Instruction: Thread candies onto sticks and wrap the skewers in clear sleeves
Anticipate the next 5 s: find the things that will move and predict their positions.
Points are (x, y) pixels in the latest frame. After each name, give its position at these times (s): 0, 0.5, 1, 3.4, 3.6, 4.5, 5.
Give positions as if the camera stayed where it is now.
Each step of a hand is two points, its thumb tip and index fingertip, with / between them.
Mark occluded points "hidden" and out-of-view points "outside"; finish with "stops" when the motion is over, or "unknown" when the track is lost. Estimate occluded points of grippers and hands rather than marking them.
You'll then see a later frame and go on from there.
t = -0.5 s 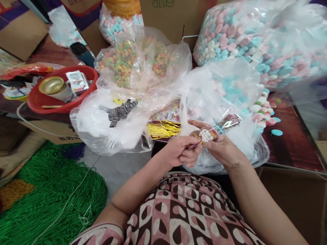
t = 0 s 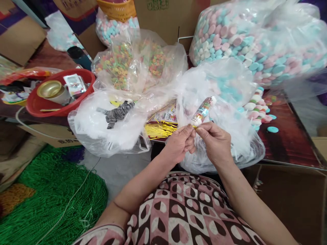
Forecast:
wrapped candy skewer: (201, 113) (201, 112) (204, 127) hidden hidden hidden hidden
left hand: (195, 121)/(194, 135) (195, 127)/(197, 132) (205, 135)/(215, 149) (168, 113)/(170, 113) (168, 110)/(171, 112) (213, 131)/(202, 141) (216, 127)/(207, 138)
right hand: (196, 128)/(196, 131) (195, 128)/(197, 132) (211, 120)/(211, 124) unknown

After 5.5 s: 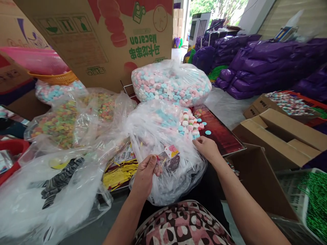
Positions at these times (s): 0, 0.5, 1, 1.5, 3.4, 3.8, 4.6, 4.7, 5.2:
clear printed sleeve: (165, 157) (166, 157) (164, 157) (163, 158) (155, 159) (158, 159) (169, 165) (173, 167) (158, 155)
marshmallow candy skewer: (196, 130) (208, 125) (223, 133) hidden hidden (220, 139) (189, 166) (185, 168) (173, 162)
left hand: (156, 155)/(160, 161) (157, 156)/(161, 163) (155, 157)/(158, 164) (153, 159)/(155, 167) (144, 158)/(151, 163) (149, 158)/(154, 164) (159, 162)/(162, 171) (163, 164)/(165, 170) (145, 162)/(157, 140)
right hand: (194, 140)/(195, 144) (207, 139)/(206, 143) (244, 138)/(241, 138) unknown

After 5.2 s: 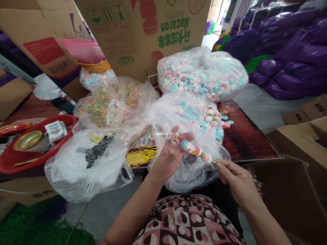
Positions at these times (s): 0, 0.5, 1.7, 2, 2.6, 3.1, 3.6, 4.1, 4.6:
clear printed sleeve: (182, 142) (177, 141) (181, 137) (188, 135) (184, 139) (191, 147) (188, 147) (127, 138) (131, 141)
marshmallow candy skewer: (197, 151) (186, 150) (182, 138) (188, 135) (184, 139) (191, 147) (188, 147) (127, 138) (131, 141)
left hand: (171, 145)/(181, 129) (183, 137)/(186, 138) (194, 151)/(188, 161) (197, 154)/(192, 165) (196, 149)/(197, 154) (194, 165)/(194, 178) (183, 160)/(185, 169) (132, 146)/(138, 153) (134, 146)/(140, 152)
right hand: (216, 164)/(212, 162) (202, 167)/(197, 167) (196, 160)/(192, 149) (196, 162)/(189, 158) (190, 166)/(188, 176) (210, 155)/(199, 143) (179, 155)/(181, 146) (153, 153)/(152, 154) (158, 149)/(159, 152)

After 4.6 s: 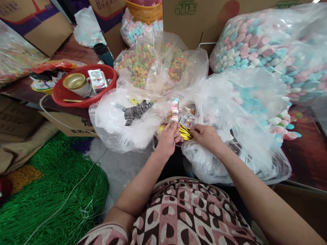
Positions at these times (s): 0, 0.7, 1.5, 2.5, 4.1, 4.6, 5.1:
clear printed sleeve: (175, 111) (195, 113) (216, 123) (220, 115) (245, 148) hidden hidden
marshmallow candy skewer: (175, 111) (195, 113) (216, 123) (220, 115) (246, 149) hidden hidden
gold twist tie: (188, 131) (191, 126) (207, 137) (213, 129) hidden hidden hidden
right hand: (193, 130)/(191, 134) (196, 129)/(195, 130) (207, 135)/(206, 135) (214, 130)/(212, 133) (264, 148)/(249, 151) unknown

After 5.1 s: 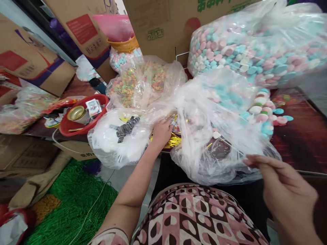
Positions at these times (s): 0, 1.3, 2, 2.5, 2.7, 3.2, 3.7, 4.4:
clear printed sleeve: hidden (219, 139) (224, 144) (219, 136) (222, 135) (212, 132) (210, 129) (216, 134)
marshmallow candy skewer: hidden hidden hidden hidden (255, 108) (270, 107) (267, 137) (258, 143)
left hand: (172, 126)/(173, 125) (213, 139)/(210, 136) (214, 135)/(207, 144) (207, 130)/(205, 138) (207, 133)/(206, 138) (200, 128)/(199, 130) (197, 127)/(198, 129) (204, 131)/(203, 135)
right hand: (248, 161)/(245, 158) (226, 137)/(225, 140) (240, 137)/(235, 155) (266, 117)/(255, 127) (248, 117)/(248, 120) (264, 117)/(257, 124) (289, 159)/(284, 160) (305, 167)/(300, 166)

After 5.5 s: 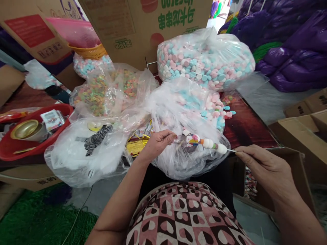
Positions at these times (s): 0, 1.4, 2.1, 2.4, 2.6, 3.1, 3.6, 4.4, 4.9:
clear printed sleeve: (186, 140) (173, 128) (167, 119) (174, 125) (174, 132) (176, 122) (177, 127) (175, 126) (188, 144)
marshmallow candy skewer: (208, 144) (186, 140) (175, 130) (176, 129) (174, 132) (176, 122) (177, 127) (175, 126) (188, 144)
left hand: (177, 136)/(176, 142) (178, 120)/(181, 117) (181, 122)/(182, 121) (181, 129)/(182, 121) (178, 124)/(180, 121) (187, 133)/(189, 135) (195, 142)/(189, 150) (185, 134)/(191, 131) (187, 161)/(187, 172)
right hand: (236, 153)/(233, 153) (205, 154)/(201, 154) (190, 150)/(186, 150) (192, 150)/(185, 151) (190, 151)/(184, 155) (191, 148)/(186, 153) (194, 146)/(188, 148) (185, 153)/(184, 162) (191, 146)/(182, 135)

